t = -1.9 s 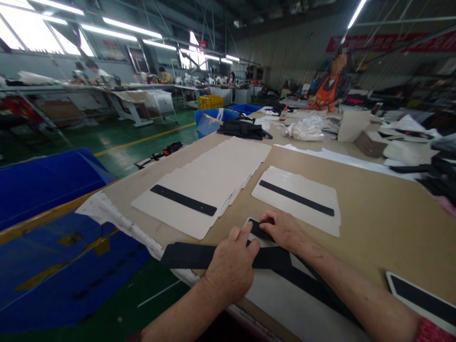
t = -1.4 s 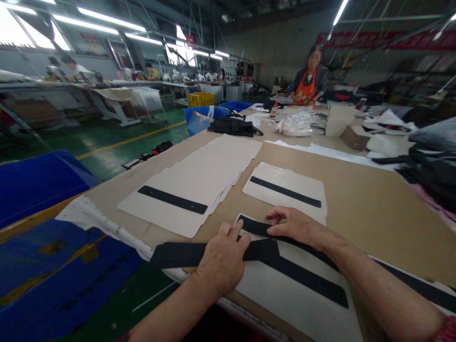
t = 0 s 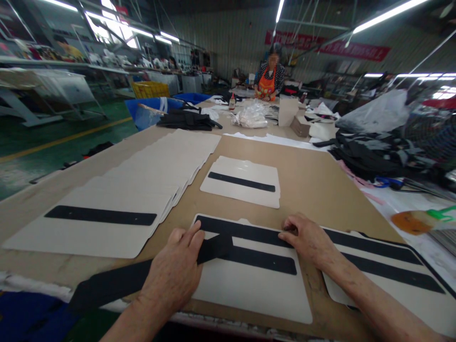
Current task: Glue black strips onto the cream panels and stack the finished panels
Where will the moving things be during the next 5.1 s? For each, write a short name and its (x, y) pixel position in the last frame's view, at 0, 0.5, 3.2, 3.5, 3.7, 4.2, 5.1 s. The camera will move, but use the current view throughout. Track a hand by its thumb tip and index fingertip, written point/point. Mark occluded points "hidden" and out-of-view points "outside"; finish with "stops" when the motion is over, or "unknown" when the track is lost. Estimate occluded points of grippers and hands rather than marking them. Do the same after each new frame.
bundle of black strips: (146, 275) (147, 272) hidden (250, 250) (285, 277) (304, 274) (294, 239)
cream panel with black back: (248, 269) (248, 269) (412, 281) (408, 283) (399, 281) (408, 282) (387, 277)
right hand: (282, 233)/(285, 233) (292, 250)/(269, 231) (391, 283)/(390, 280) (389, 286)/(401, 298) (393, 291)/(400, 305) outside (380, 237)/(369, 227)

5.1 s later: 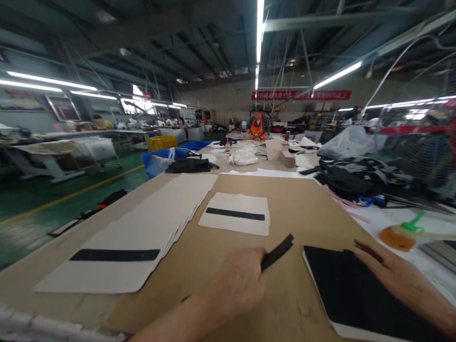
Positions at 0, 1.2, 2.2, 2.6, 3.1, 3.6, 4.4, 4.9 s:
bundle of black strips: (271, 258) (224, 299) outside (211, 325) (210, 319) (144, 326) (147, 319) (149, 320)
cream panel with black back: (236, 214) (233, 268) (222, 288) stops
black strip: hidden hidden (232, 304) (231, 332) (236, 336) (266, 263) (234, 265) (234, 269)
left hand: (269, 271)/(269, 275) (211, 317)/(218, 310) (226, 291)/outside (238, 304)/outside (230, 325)/outside (188, 295)/(202, 282) (191, 302)/(201, 282) (194, 303)/(194, 264)
right hand: (359, 255)/(353, 247) (271, 287)/(271, 280) (246, 311)/(242, 279) (264, 281)/(266, 285) (260, 276)/(257, 275) (233, 242)/(240, 247) (199, 260)/(197, 257) (199, 259)/(195, 259)

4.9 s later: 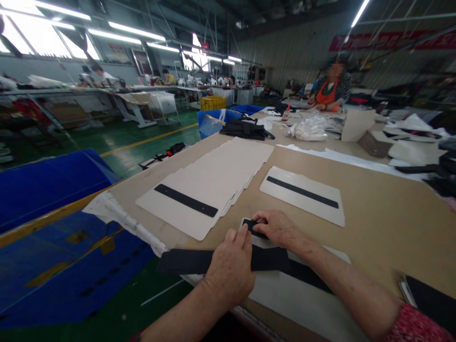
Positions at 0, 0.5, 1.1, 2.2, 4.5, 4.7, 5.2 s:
bundle of black strips: (210, 261) (208, 261) (208, 259) (210, 256) (239, 212) (238, 209) (229, 222)
black strip: (296, 255) (290, 241) (288, 241) (284, 238) outside stops
left hand: (249, 266)/(249, 231) (250, 262)/(249, 232) (246, 262)/(247, 231) (250, 256)/(261, 227) (271, 202)/(272, 199) (268, 197)/(266, 195) (263, 210)/(265, 208)
right hand: (255, 228)/(250, 226) (333, 256)/(326, 250) (340, 258)/(340, 254) (326, 263)/(291, 236) unknown

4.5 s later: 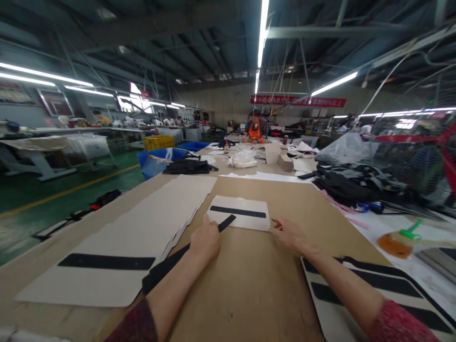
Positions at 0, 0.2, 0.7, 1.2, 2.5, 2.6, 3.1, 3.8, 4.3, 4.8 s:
bundle of black strips: (182, 255) (182, 252) (170, 270) outside (220, 322) (222, 322) outside outside stops
cream panel with black back: (239, 213) (237, 214) (239, 221) (238, 299) (227, 304) stops
black strip: hidden hidden hidden hidden (232, 312) (233, 312) (289, 266) (232, 275) (231, 280) (229, 268)
left hand: (211, 233)/(214, 229) (210, 228)/(210, 226) (205, 243)/(209, 240) outside/(174, 341) (250, 307)/outside (250, 317)/outside outside (180, 329)/(194, 295) (181, 325)/(192, 296) (179, 325)/(192, 294)

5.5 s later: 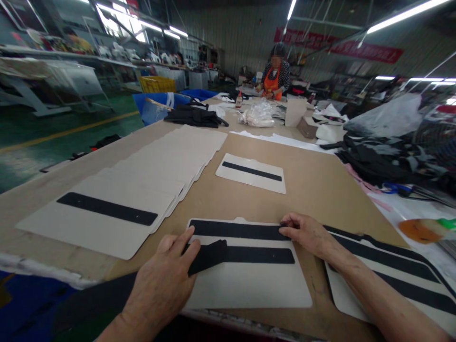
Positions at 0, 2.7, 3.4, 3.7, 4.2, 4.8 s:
bundle of black strips: (135, 287) hidden (294, 256) (315, 264) (328, 263) (325, 259)
cream panel with black back: (247, 263) (248, 273) (417, 313) (417, 311) (405, 300) (429, 312)
black strip: (240, 230) (241, 247) hidden hidden hidden hidden
right hand: (282, 229)/(283, 229) (257, 304)/(250, 287) outside/(423, 339) outside outside outside

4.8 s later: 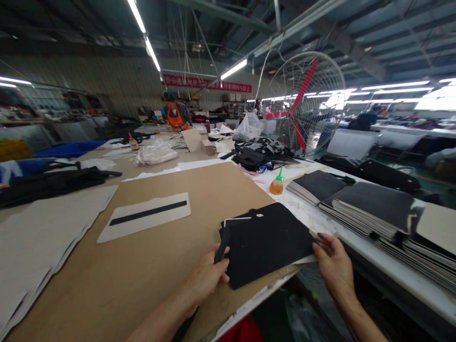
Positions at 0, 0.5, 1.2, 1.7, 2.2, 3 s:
cream panel with black back: (269, 243) (263, 246) (267, 247) (265, 243) (260, 241) (261, 237)
left hand: (228, 257)/(226, 247) (227, 267)/(230, 259) (223, 270)/(226, 256) (228, 265)/(230, 253) (226, 269)/(230, 255) (222, 263)/(226, 253)
right hand: (312, 240)/(318, 235) (306, 241)/(317, 234) (311, 243)/(321, 239) (310, 235)/(318, 235) (296, 229)/(302, 222) (297, 234)/(304, 228)

